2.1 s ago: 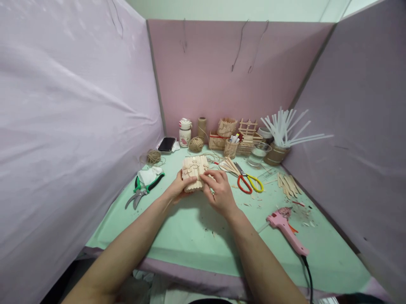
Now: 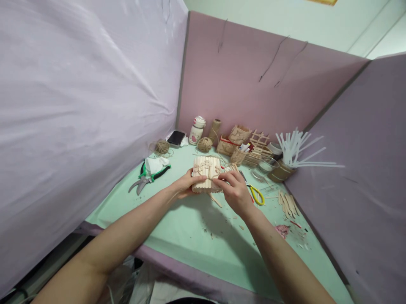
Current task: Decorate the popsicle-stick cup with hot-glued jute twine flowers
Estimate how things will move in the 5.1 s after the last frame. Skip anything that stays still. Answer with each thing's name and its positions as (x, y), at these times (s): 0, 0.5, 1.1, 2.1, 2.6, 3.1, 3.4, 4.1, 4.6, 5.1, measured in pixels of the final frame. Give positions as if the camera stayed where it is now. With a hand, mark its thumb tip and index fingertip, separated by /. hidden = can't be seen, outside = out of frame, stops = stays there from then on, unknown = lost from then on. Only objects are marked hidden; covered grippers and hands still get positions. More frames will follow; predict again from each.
popsicle-stick cup: (207, 173) (208, 180) (215, 185) (204, 176) (207, 179) (210, 182) (210, 182) (209, 183) (209, 183) (206, 179)
pink hot glue gun: (282, 231) hidden hidden (283, 237) (244, 219) (241, 213) (241, 213) (240, 211) (239, 210) (264, 230)
jute twine strand: (213, 180) (212, 183) (227, 182) (224, 188) (219, 191) (223, 205) (224, 206) (224, 206) (224, 205) (224, 199)
left hand: (209, 176)/(206, 167) (208, 179)/(212, 177) (215, 181)/(216, 183) (208, 174)/(208, 171) (213, 181)/(200, 171) (216, 186)/(200, 172) (215, 186)/(201, 173) (215, 187)/(200, 173) (215, 189)/(197, 169) (211, 180)/(201, 172)
right hand: (221, 181)/(211, 182) (222, 186)/(211, 185) (232, 188)/(226, 183) (277, 237)/(285, 245) (245, 227)/(234, 225) (242, 219)/(231, 221) (243, 219)/(231, 223) (242, 219)/(231, 223) (240, 217)/(232, 222) unknown

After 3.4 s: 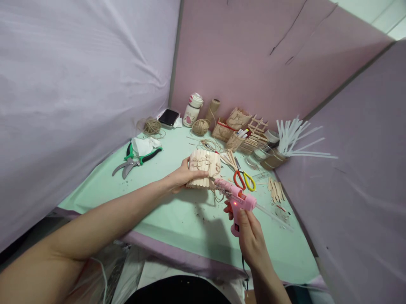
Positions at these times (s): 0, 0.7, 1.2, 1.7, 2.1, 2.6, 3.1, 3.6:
pink hot glue gun: (238, 201) (238, 199) (236, 199) (256, 215) (266, 224) (269, 227) stops
jute twine strand: (218, 193) (218, 192) (218, 192) (218, 185) (220, 186) (211, 175) stops
left hand: (211, 173)/(195, 157) (211, 173)/(194, 157) (210, 175)/(191, 153) (206, 165)/(195, 156) (207, 165)/(197, 156) (209, 166)/(195, 156) stops

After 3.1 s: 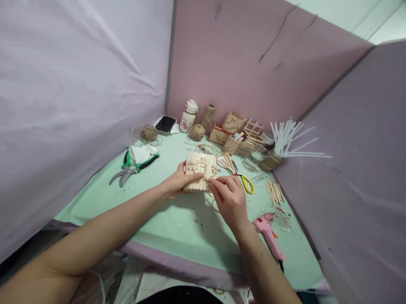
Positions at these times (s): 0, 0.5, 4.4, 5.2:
popsicle-stick cup: (200, 171) (200, 172) (195, 156) (202, 161)
pink hot glue gun: (267, 231) (267, 231) (267, 231) (244, 210)
jute twine strand: (210, 182) (208, 181) (212, 185) (212, 191)
left hand: (205, 172)/(192, 162) (205, 173)/(192, 162) (200, 169)/(189, 151) (205, 180)/(189, 147)
right hand: (213, 184)/(208, 180) (214, 186)/(204, 182) (269, 235)/(279, 232) (245, 220)/(231, 213)

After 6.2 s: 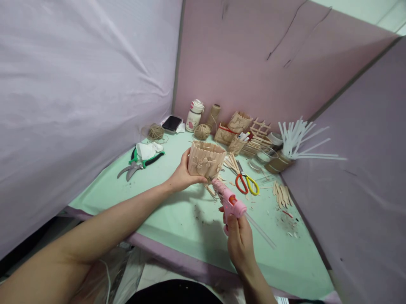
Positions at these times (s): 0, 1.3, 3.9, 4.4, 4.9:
pink hot glue gun: (231, 203) (230, 204) (266, 237) stops
right hand: (231, 211)/(219, 201) (229, 212)/(220, 201) (211, 185)/(217, 171) (207, 186)/(214, 170) (218, 182)/(230, 170)

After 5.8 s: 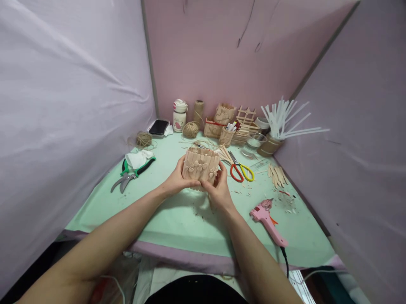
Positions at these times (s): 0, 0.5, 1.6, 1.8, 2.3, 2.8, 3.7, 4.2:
popsicle-stick cup: (200, 165) (199, 166) (192, 161) (195, 164) (196, 166) (200, 158) (192, 156) (178, 151)
jute twine strand: (201, 182) (208, 186) (210, 176) (211, 176) (206, 189) (207, 189) (200, 177) (203, 169)
left hand: (201, 183)/(192, 153) (198, 178)/(192, 157) (193, 169)/(191, 153) (193, 173)/(192, 153) (187, 173)/(196, 155) (191, 175)/(193, 152) (191, 163)/(189, 151) (183, 157)/(169, 145)
right hand: (201, 178)/(218, 160) (208, 176)/(215, 161) (215, 168)/(212, 174) (212, 169)/(212, 173) (208, 172)/(201, 168) (212, 168)/(208, 164) (203, 175)/(205, 165) (213, 170)/(213, 173)

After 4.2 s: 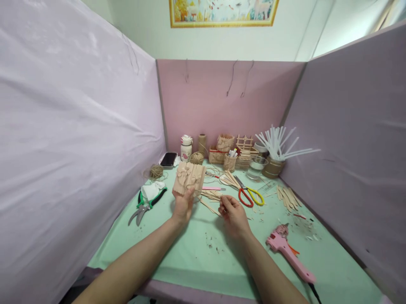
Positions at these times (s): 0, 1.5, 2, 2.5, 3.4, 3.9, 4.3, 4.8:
popsicle-stick cup: (189, 180) (211, 185) (203, 183) (203, 184) (211, 185) (211, 186) (211, 186) (209, 191)
jute twine strand: (213, 196) (212, 219) (213, 216) (214, 207) (214, 205) (212, 207) (212, 206) (212, 211)
left hand: (194, 185)/(181, 176) (204, 195)/(197, 181) (205, 194)/(198, 178) (207, 193)/(198, 178) (206, 195)/(206, 186) unknown
right hand: (222, 196)/(223, 199) (212, 204)/(217, 188) (211, 206)/(220, 195) (218, 203)/(215, 202) (220, 206)/(213, 201) (221, 209)/(211, 202) (221, 210)/(211, 202) (221, 211)/(210, 208)

